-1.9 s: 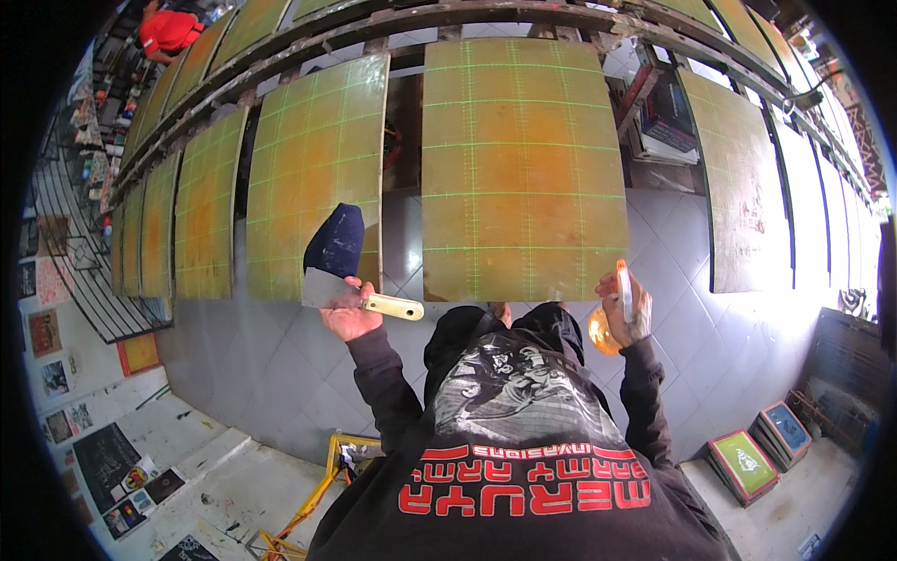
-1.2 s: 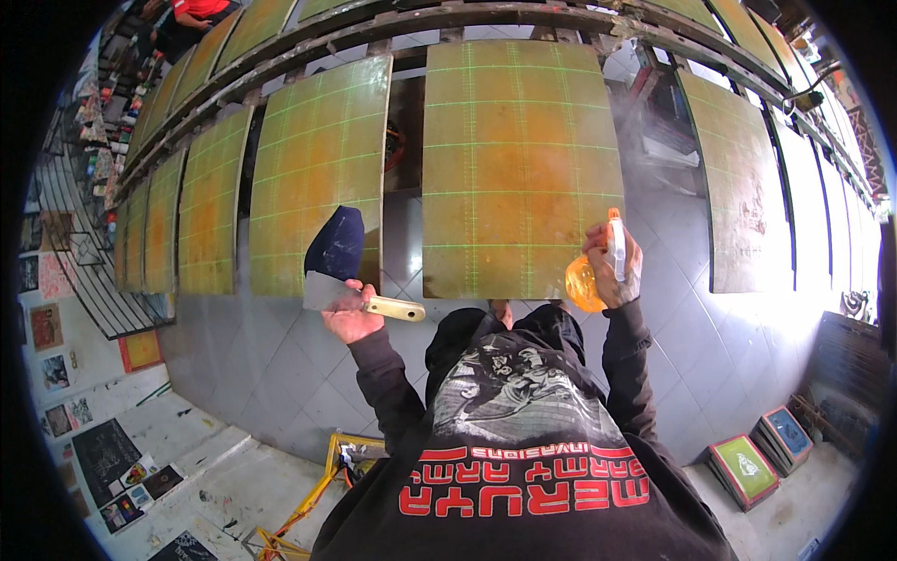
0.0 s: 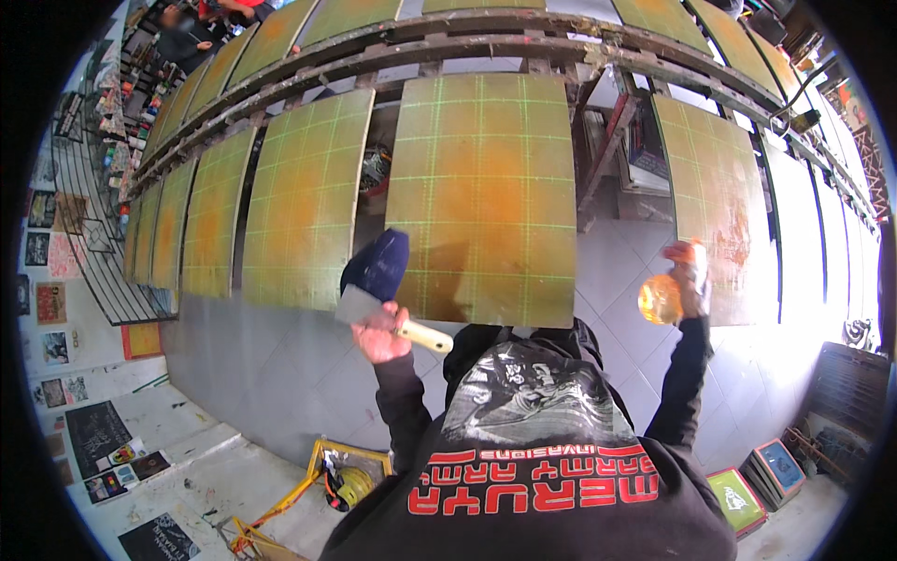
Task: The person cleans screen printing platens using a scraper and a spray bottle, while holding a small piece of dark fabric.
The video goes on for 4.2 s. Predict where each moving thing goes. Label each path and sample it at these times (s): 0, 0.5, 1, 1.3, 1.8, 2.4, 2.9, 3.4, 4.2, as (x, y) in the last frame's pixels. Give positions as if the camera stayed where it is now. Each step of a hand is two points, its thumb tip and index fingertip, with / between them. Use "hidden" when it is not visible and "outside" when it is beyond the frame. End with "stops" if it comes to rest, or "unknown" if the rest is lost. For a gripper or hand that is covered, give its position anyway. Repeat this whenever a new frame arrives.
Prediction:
orange spray bottle: (667, 292) (703, 294) (716, 290) stops
metal scraper with pale handle: (387, 320) (464, 280) (483, 283) (478, 278) (491, 294) (514, 273) (417, 306) (416, 304) (287, 388)
dark navy cloth: (377, 266) (467, 221) (487, 227) (476, 224) (406, 241) (381, 230) (362, 191) (370, 179) (336, 210)
left hand: (352, 319)/(363, 309) (420, 264)/(439, 250) (446, 268)/(465, 253) (437, 267)/(461, 250) (376, 273)/(393, 256) (353, 258)/(372, 233) (338, 231)/(368, 192) (333, 227)/(363, 180) (296, 282)/(309, 223)
right hand: (679, 258)/(680, 238) (700, 280)/(737, 276) (593, 323)/(616, 273) (516, 327)/(509, 273) (508, 322)/(513, 285) (511, 302)/(519, 277) (401, 326)/(386, 265) (400, 360)/(391, 328) (323, 406)/(304, 383)

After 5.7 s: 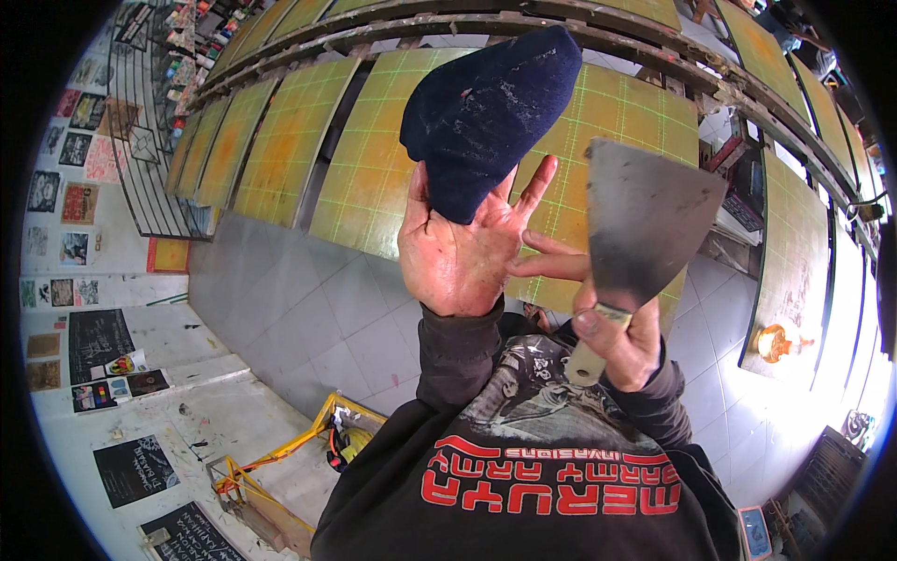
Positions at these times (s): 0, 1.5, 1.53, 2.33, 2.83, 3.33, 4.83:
metal scraper with pale handle: (625, 273) (644, 336) (645, 336) (691, 197) (676, 262) (672, 272) (650, 323)
dark navy cloth: (485, 116) (364, 246) (364, 246) (369, 264) (366, 312) (428, 275) (366, 383)
left hand: (425, 164)/(459, 114) (349, 255)/(356, 255) (350, 256)/(355, 257) (343, 284)/(352, 271) (357, 324)/(356, 310) (416, 291)/(403, 272) (369, 384)/(369, 382)
right hand: (576, 316)/(579, 321) (643, 344)/(650, 311) (640, 347)/(648, 315) (685, 223)/(686, 204) (674, 282)/(677, 257) (666, 292)/(671, 264) (644, 331)/(654, 300)

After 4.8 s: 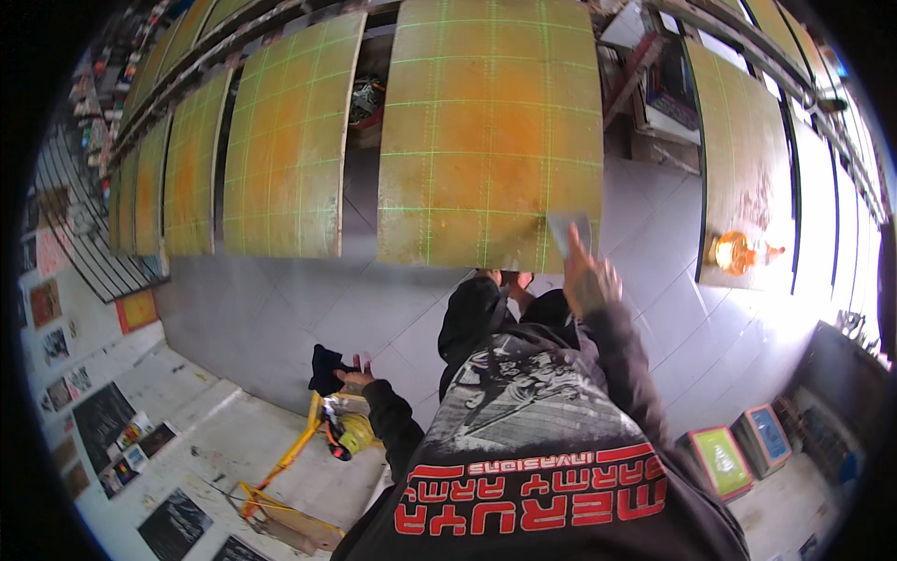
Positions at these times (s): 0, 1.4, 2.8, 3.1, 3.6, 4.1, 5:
metal scraper with pale handle: (575, 245) (509, 232) (461, 298) (507, 133) (476, 288) (472, 236) (490, 241)
dark navy cloth: (328, 370) (228, 263) (240, 280) (235, 267) stops
left hand: (329, 372)/(332, 369) (231, 259)/(235, 276) (241, 280)/(247, 277) (237, 265)/(241, 262) stops
right hand: (569, 256)/(574, 220) (502, 257)/(510, 225) (453, 325)/(468, 295) (496, 163)/(510, 142) (473, 323)/(483, 288) (465, 262)/(478, 230) (484, 273)/(495, 240)

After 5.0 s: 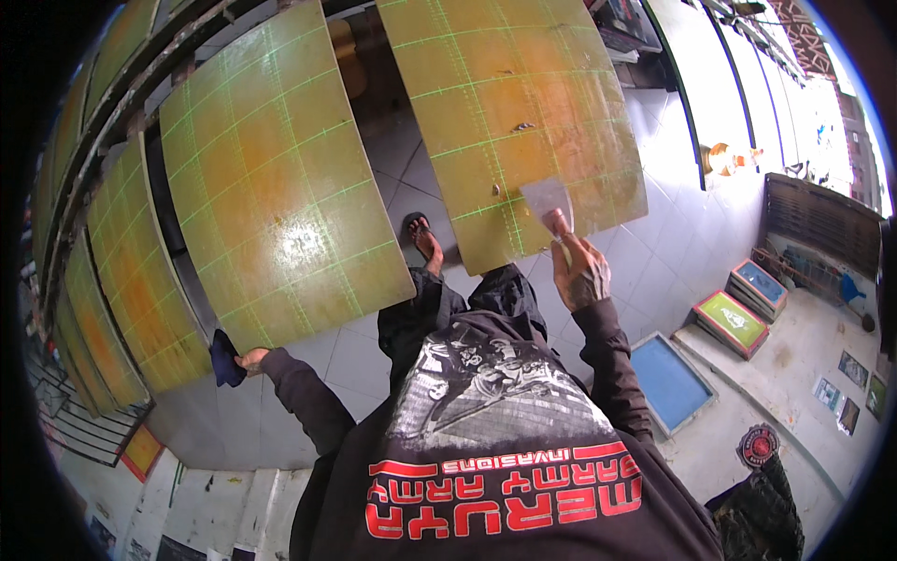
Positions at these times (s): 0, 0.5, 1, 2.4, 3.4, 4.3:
metal scraper with pale handle: (554, 216) (573, 230) (643, 233) (599, 196) (649, 169) (629, 157)
dark navy cloth: (226, 359) (220, 346) (209, 331) (429, 353) (456, 287) (483, 291)
left hand: (231, 356)/(232, 358) (230, 343)/(234, 350) (223, 327)/(226, 345) (444, 352)/(427, 362) (451, 315)/(450, 297) (467, 324)/(468, 299)
right hand: (558, 248)/(560, 214) (579, 264)/(578, 227) (649, 265)/(651, 231) (643, 196)/(605, 197) (670, 181)/(650, 168) (653, 168)/(630, 157)

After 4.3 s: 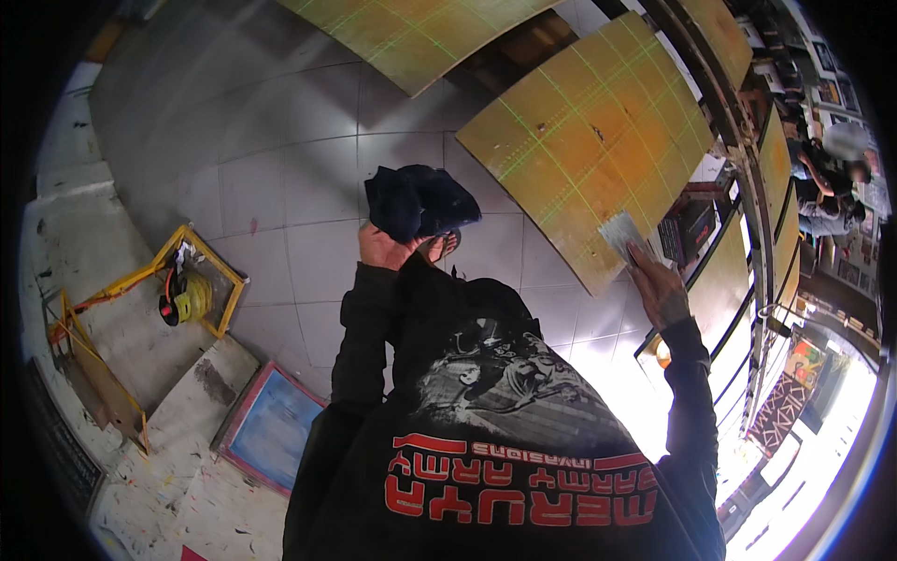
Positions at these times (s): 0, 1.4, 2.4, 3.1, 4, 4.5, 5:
metal scraper with pale handle: (628, 244) (584, 222) (471, 206) (617, 129) (533, 227) (606, 169) (650, 105)
dark navy cloth: (419, 202) (402, 174) (372, 118) (355, 121) (393, 100) (411, 115) (423, 135)
left hand: (377, 206)/(403, 194) (365, 172)/(390, 163) (334, 54)/(362, 88) (314, 77)/(342, 95) (355, 48)/(387, 76) (361, 64)/(398, 90) (359, 94)/(411, 118)
right hand: (635, 272)/(629, 243) (585, 253)/(584, 221) (446, 228)/(471, 207) (611, 134)/(613, 133) (515, 238)/(533, 228) (593, 179)/(602, 167) (639, 110)/(646, 101)

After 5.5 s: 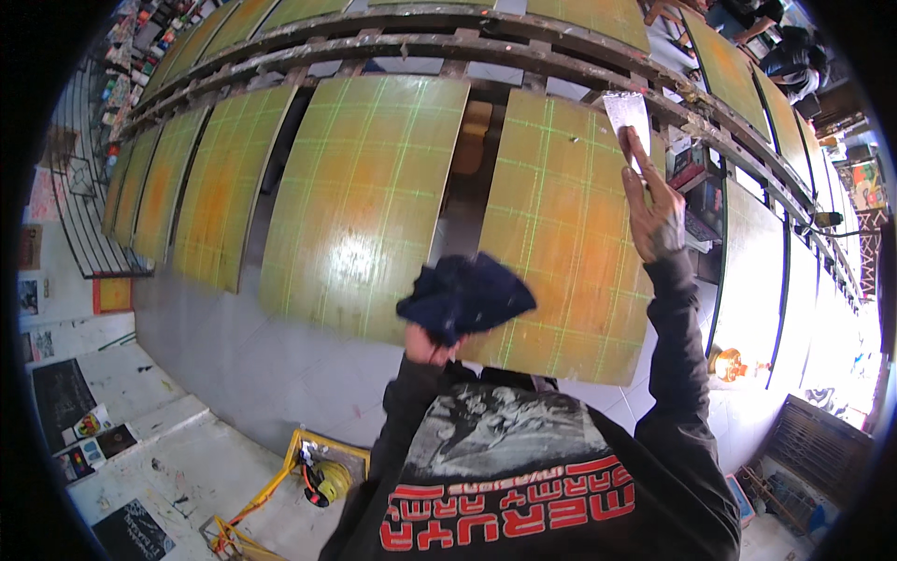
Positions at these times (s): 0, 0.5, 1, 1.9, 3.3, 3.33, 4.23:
metal scraper with pale handle: (629, 129) (573, 284) (588, 342) (605, 113) (572, 123) (572, 125) (573, 237)
dark navy cloth: (464, 296) (519, 240) (538, 256) (499, 408) (524, 413) (523, 410) (533, 373)
left hand: (414, 300)/(448, 286) (472, 237)/(515, 235) (487, 239)/(522, 234) (515, 389)/(493, 382) (534, 405)/(521, 397) (533, 403)/(520, 394) (508, 387)/(515, 366)
right hand: (627, 172)/(634, 131) (598, 294)/(570, 288) (613, 353)/(590, 374) (625, 115)/(606, 95) (578, 121)/(565, 100) (578, 125)/(565, 102) (576, 246)/(569, 208)

